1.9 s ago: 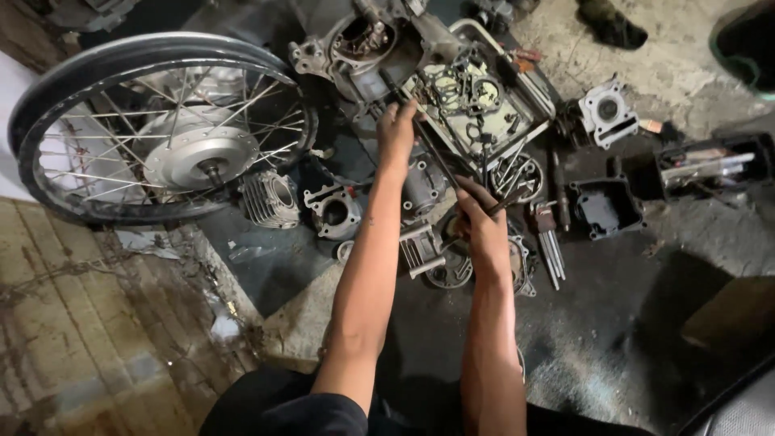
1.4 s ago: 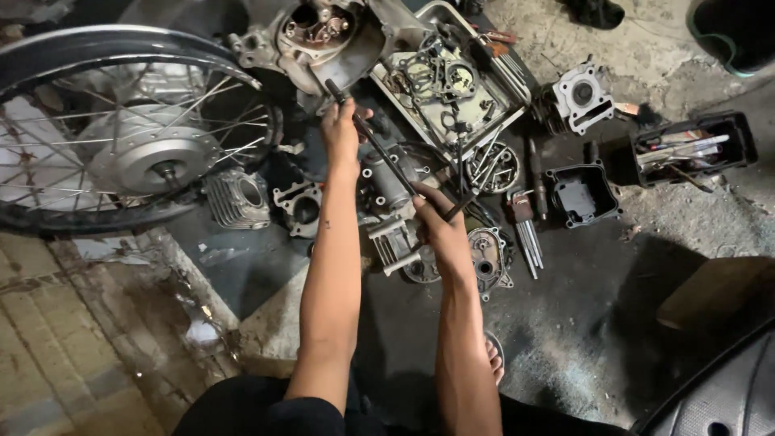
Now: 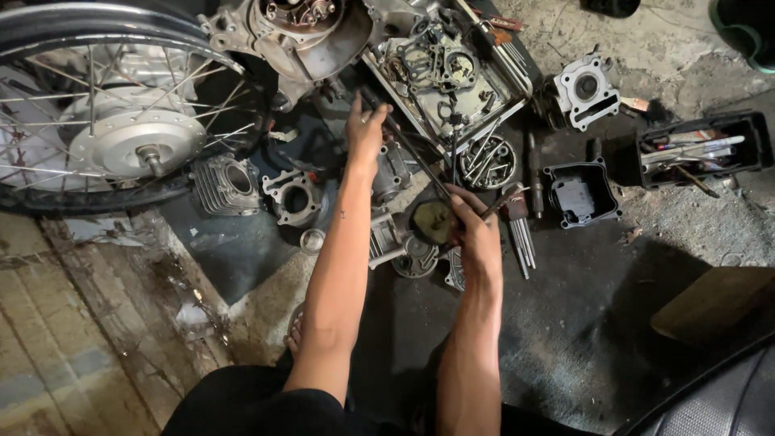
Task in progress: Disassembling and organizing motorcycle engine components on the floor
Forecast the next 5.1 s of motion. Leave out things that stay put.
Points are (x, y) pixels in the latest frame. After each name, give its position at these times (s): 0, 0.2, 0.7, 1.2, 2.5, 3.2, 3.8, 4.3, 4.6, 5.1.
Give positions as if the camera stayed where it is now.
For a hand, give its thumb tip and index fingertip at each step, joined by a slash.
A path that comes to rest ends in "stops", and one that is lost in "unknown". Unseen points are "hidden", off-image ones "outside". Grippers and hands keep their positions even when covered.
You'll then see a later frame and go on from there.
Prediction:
T-handle socket wrench: (419, 162) (409, 157) (396, 157) (406, 140) (407, 141) (425, 163) (425, 166) (433, 164) (436, 160) (436, 167)
left hand: (383, 106)/(357, 97) (375, 104)/(363, 95) (365, 104)/(355, 97) (461, 120)/(455, 121) (418, 122)/(418, 130) (414, 113)/(413, 127) (405, 110)/(406, 123) (418, 113)/(419, 127) (437, 122)/(435, 135) (437, 124)/(433, 133)
right hand: (454, 200)/(451, 189) (438, 194)/(433, 183) (427, 189)/(422, 179) (429, 180)/(425, 176) (419, 194)/(423, 162) (437, 240)/(422, 226) (441, 230)/(437, 223) (468, 193)/(464, 197) (462, 198)/(475, 179) (449, 235)/(442, 208)

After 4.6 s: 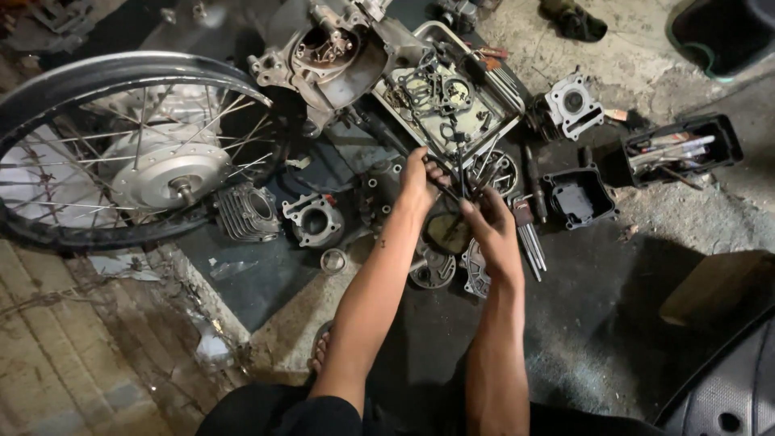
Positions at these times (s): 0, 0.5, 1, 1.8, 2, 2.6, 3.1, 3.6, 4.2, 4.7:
T-handle socket wrench: (430, 177) (430, 184) (432, 185) (430, 182) (429, 183) (427, 184) (424, 186) (422, 182) (413, 183) (410, 183)
left hand: (425, 145)/(425, 156) (425, 148)/(422, 157) (414, 142)/(417, 150) (406, 138)/(409, 147) (406, 132)/(408, 142) (404, 133)/(404, 143) (394, 131)/(397, 139) (393, 130)/(398, 139) (383, 116)/(385, 137) (371, 124)/(364, 125)
right hand: (460, 204)/(468, 188) (452, 238)/(442, 216) (453, 246)/(453, 235) (468, 234)/(466, 232) (461, 250)/(443, 226) (470, 236)/(468, 224) (461, 255)/(450, 254) (464, 254)/(461, 246) (472, 222)/(471, 227) (452, 229)/(451, 218)

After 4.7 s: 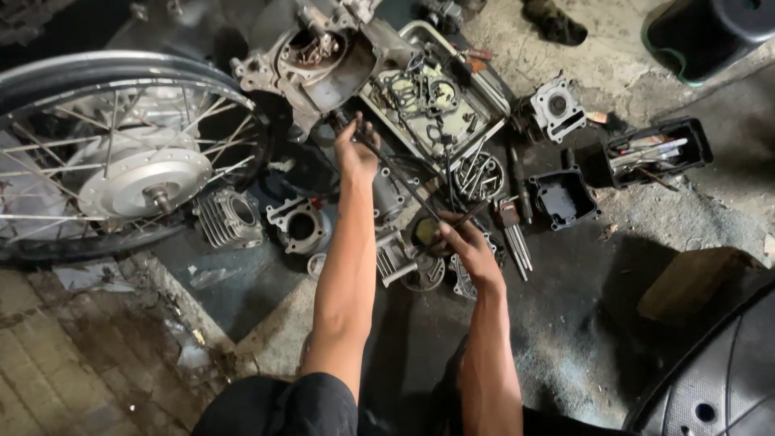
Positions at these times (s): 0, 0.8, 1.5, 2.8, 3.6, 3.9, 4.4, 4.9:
T-handle socket wrench: (398, 179) (453, 207) (550, 220) (416, 199) (418, 193) (391, 195) (382, 195) (352, 206)
long engine bolt: hidden (359, 129) (454, 165) hidden hidden hidden hidden hidden
left hand: (357, 119)/(350, 120) (380, 144)/(388, 151) (459, 174)/(457, 181) (358, 140)/(347, 134) (362, 133)/(347, 124) (323, 135)/(316, 129) (321, 136)/(302, 123) (304, 135)/(267, 119)
right hand: (442, 227)/(440, 215) (518, 235)/(513, 240) (611, 244)/(589, 247) (457, 233)/(452, 229) (458, 231)/(451, 221) (430, 234)/(425, 220) (422, 240)/(408, 224) (391, 264)/(378, 226)

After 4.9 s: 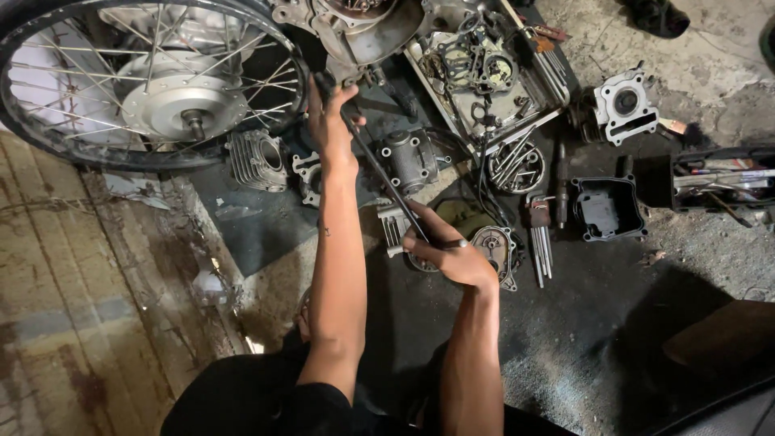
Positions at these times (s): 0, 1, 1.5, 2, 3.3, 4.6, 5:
T-handle socket wrench: (383, 177) (456, 177) (453, 173) (530, 181) (522, 176) (760, 270) hidden
left hand: (348, 92)/(316, 68) (438, 103)/(412, 84) (443, 106)/(420, 72) (510, 139)/(520, 131) (543, 70)/(540, 65) outside outside
right hand: (408, 246)/(405, 203) (464, 245)/(468, 210) (462, 244)/(469, 200) (540, 208)/(533, 210) (494, 261)/(500, 259) outside unknown

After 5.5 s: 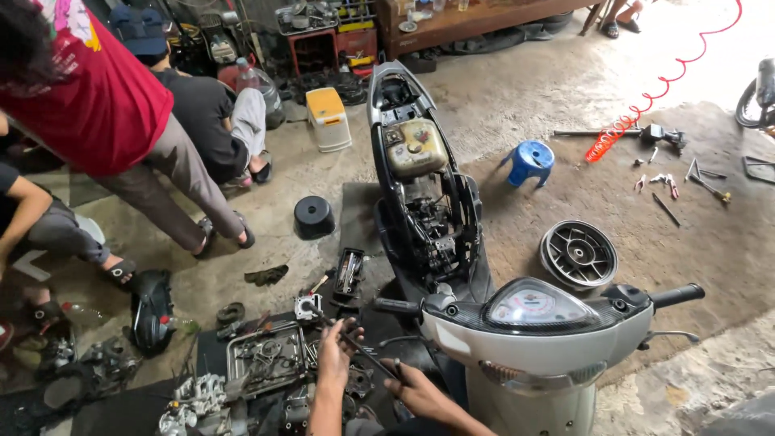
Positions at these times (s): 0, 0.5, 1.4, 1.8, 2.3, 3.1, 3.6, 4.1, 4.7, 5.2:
T-handle socket wrench: (371, 358) (309, 339) (295, 310) (321, 280) (369, 235) (347, 198) (334, 191) (304, 228) (292, 260) (281, 270)
left hand: (338, 324)/(340, 321) (307, 333)/(321, 344) (298, 302)/(305, 306) (323, 272)/(327, 277) (370, 218)/(373, 222) (347, 189)/(348, 192) (333, 200)/(337, 201) (280, 263)/(282, 260) (269, 315)/(278, 323) (295, 311)/(304, 321)
right hand: (390, 384)/(381, 366) (355, 392)/(342, 355) (387, 310)/(398, 316) (389, 306)/(395, 311) (404, 294)/(407, 294) (344, 224)/(351, 205) (337, 182)/(338, 184) (316, 198)/(298, 200) (298, 230)/(282, 245) (273, 240)/(274, 249)

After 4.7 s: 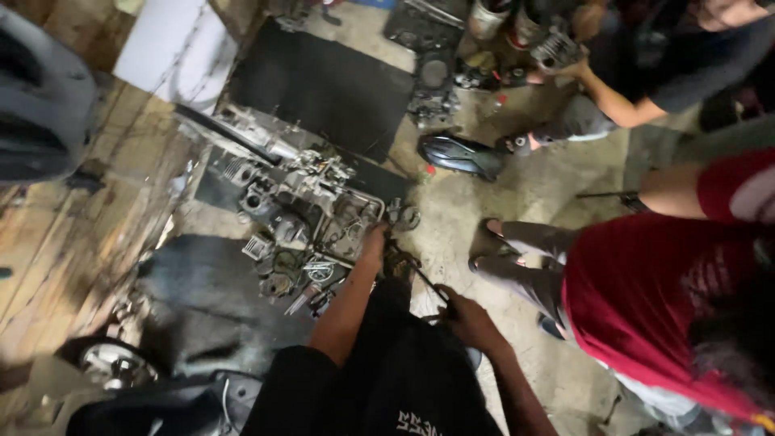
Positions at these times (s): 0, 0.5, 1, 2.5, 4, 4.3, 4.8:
T-handle socket wrench: (425, 279) (437, 253) (455, 234) (384, 225) (375, 218) (375, 218) (370, 226)
olive green rag: hidden hidden hidden hidden (279, 257) (277, 259) (283, 307)
left hand: (387, 218)/(379, 220) (387, 241)/(377, 243) (416, 264)/(412, 260) (397, 225)/(397, 227) (259, 253)/(257, 255) (265, 262)/(260, 258) (273, 300)/(266, 294)
right hand: (444, 317)/(440, 283) (470, 269)/(462, 261) (471, 225)/(480, 230) (394, 222)/(401, 218) (391, 210)/(388, 206) (388, 211)/(386, 209) (383, 219)/(382, 214)

